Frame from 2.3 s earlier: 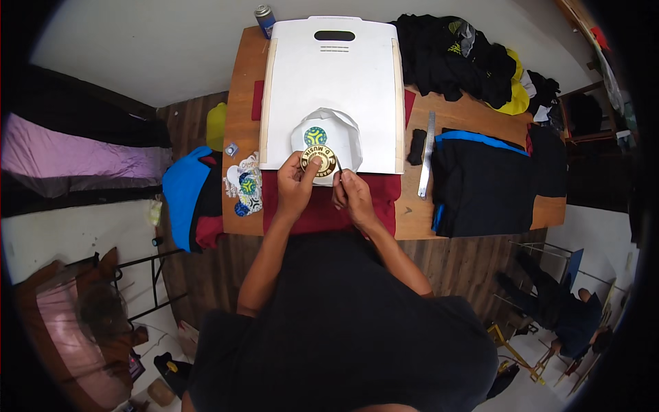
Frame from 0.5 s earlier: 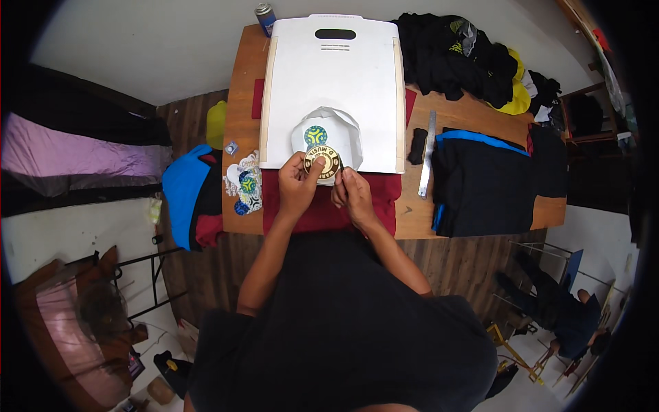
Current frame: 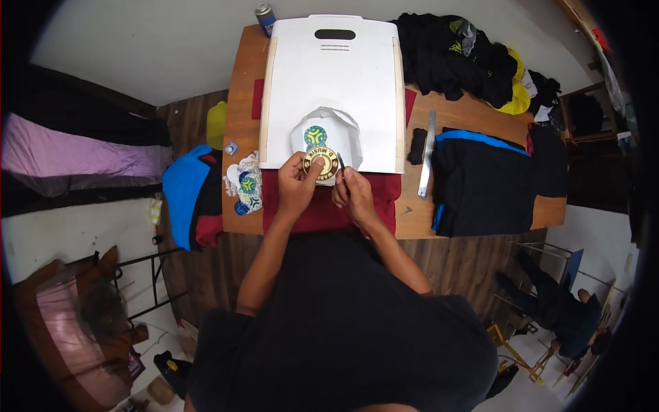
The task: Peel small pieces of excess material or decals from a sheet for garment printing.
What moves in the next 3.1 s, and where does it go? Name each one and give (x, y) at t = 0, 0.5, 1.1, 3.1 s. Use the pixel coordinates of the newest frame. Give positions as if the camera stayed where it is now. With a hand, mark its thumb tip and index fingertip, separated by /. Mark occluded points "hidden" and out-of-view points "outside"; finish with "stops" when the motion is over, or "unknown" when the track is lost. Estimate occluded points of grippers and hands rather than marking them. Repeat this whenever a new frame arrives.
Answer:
right hand: (347, 165)/(335, 179) (346, 165)/(334, 180) (333, 165)/(331, 165) (346, 163)/(336, 178)

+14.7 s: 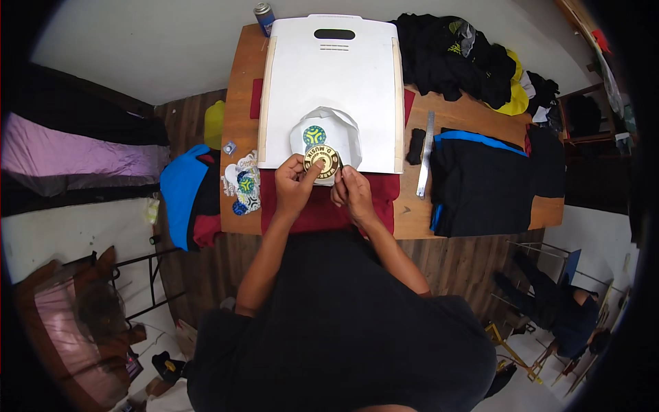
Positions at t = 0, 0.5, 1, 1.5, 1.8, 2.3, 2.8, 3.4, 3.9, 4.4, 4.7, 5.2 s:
round gold and brown lettered patch: (322, 163) (322, 163) (322, 163) (322, 162) (319, 161) (337, 186) (331, 183) (323, 180) (319, 186) (321, 175) (318, 162) (322, 165)
red-handled thread snips: (342, 167) (341, 167) (341, 167) (341, 167) (344, 168) (344, 162) (348, 169) (345, 171) (352, 165) (354, 163) (356, 159) (353, 164)
right hand: (344, 164)/(334, 177) (344, 163)/(334, 178) (345, 163)/(335, 177) (344, 163)/(335, 178) (350, 161)/(334, 175) (353, 152)/(333, 172) (355, 155)/(335, 172) (351, 157)/(333, 175) (340, 163)/(343, 167) (347, 161)/(347, 167) (358, 156)/(341, 165) (333, 164)/(334, 166)

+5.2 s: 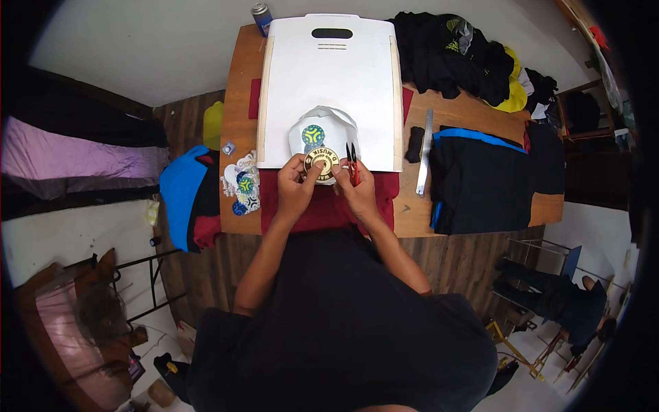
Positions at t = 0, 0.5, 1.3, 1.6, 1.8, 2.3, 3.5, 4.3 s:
round gold and brown lettered patch: (321, 164) (319, 163) (315, 168) (314, 170) (313, 167) (303, 159) stops
red-handled thread snips: (352, 163) (347, 167) (345, 171) (341, 169) (341, 165) (349, 160) (325, 168) (325, 167)
right hand: (332, 163)/(334, 165) (346, 163)/(334, 171) (345, 172)/(331, 178) (339, 171)/(326, 176) (340, 168)/(327, 172) (349, 160)/(336, 165) (329, 169)/(314, 179) (328, 166)/(314, 178)

